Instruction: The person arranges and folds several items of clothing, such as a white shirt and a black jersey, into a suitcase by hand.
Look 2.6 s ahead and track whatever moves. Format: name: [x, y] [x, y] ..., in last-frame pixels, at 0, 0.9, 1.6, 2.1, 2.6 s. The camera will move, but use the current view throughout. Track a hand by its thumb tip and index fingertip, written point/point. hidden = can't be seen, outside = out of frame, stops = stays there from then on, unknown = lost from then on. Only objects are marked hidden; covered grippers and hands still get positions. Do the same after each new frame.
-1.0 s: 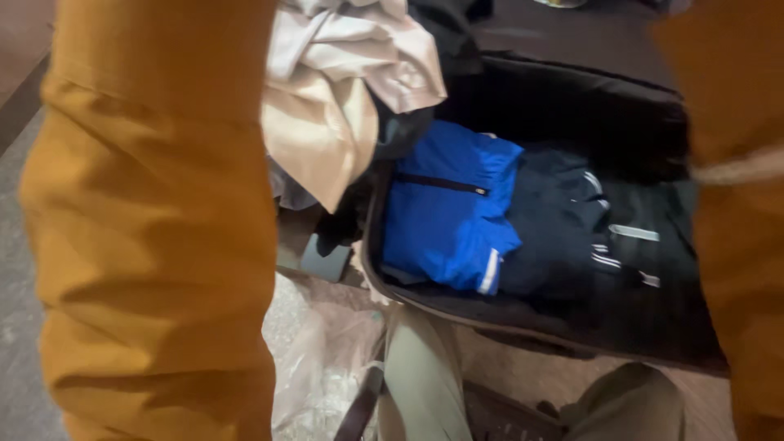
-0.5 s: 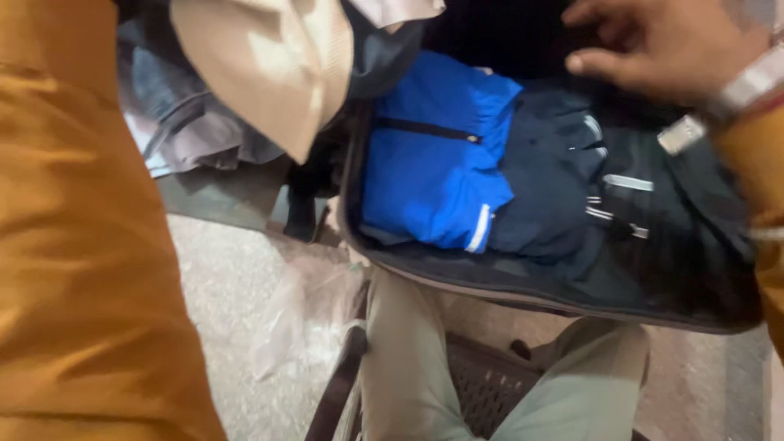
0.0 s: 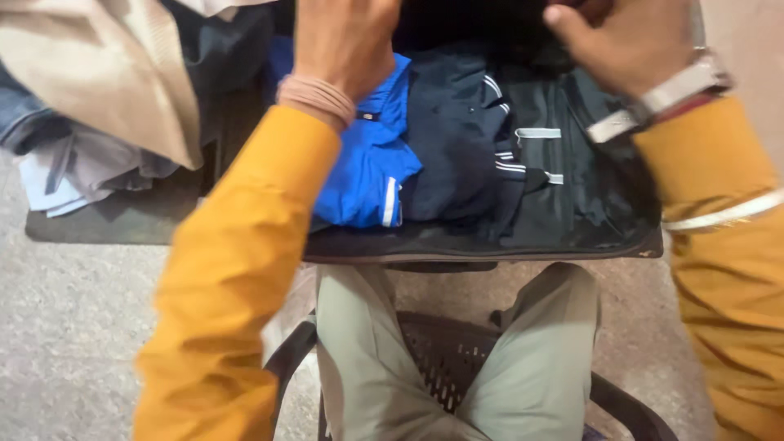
dark navy polo shirt with white-striped collar: [458, 141] [467, 143] [472, 147] [487, 132] [495, 129]
left hand: [385, 30]/[393, 12] [411, 97]/[415, 91] [463, 196]/[464, 168] [464, 169]/[468, 151] [474, 102]/[459, 102]
right hand: [557, 21]/[569, 16] [474, 164]/[514, 152] [495, 151]/[509, 141] [507, 103]/[520, 95] unknown

